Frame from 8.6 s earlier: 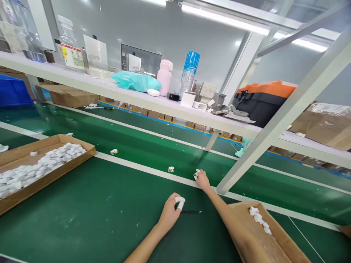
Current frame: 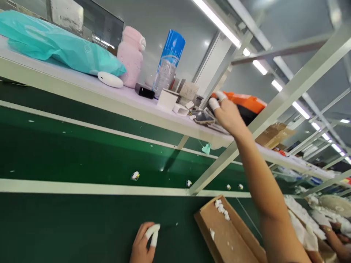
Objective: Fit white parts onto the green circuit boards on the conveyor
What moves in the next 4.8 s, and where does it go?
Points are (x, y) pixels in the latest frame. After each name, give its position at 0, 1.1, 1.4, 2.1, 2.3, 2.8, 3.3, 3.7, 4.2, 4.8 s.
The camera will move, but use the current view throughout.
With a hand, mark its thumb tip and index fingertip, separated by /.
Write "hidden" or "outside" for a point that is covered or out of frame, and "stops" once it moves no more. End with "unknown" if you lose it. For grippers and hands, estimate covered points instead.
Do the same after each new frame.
green circuit board: (189, 183) (207, 186) (220, 192) outside outside outside outside outside outside outside
small white plastic part: (212, 234) (212, 234) (212, 234) (212, 234) (212, 234) (230, 235) (229, 248) outside outside outside

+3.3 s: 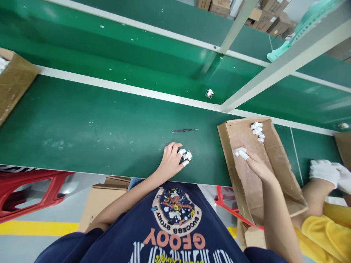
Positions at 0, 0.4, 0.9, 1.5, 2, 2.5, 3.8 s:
small white plastic part: (237, 153) (189, 157) stops
right hand: (241, 153)/(236, 155) (194, 159)/(191, 156) (187, 160)/(190, 153) (184, 154)/(188, 153) (187, 161)/(187, 152) (184, 160)/(185, 155) (188, 163)/(185, 157)

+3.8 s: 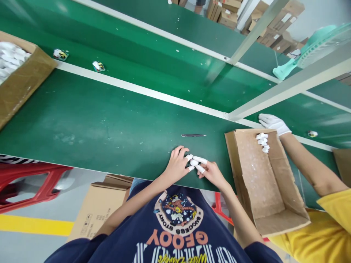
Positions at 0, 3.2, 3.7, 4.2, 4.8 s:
green circuit board: (194, 163) hidden (187, 159) (189, 160) (193, 163)
small white plastic part: (194, 162) hidden (187, 159) (190, 159) (193, 163)

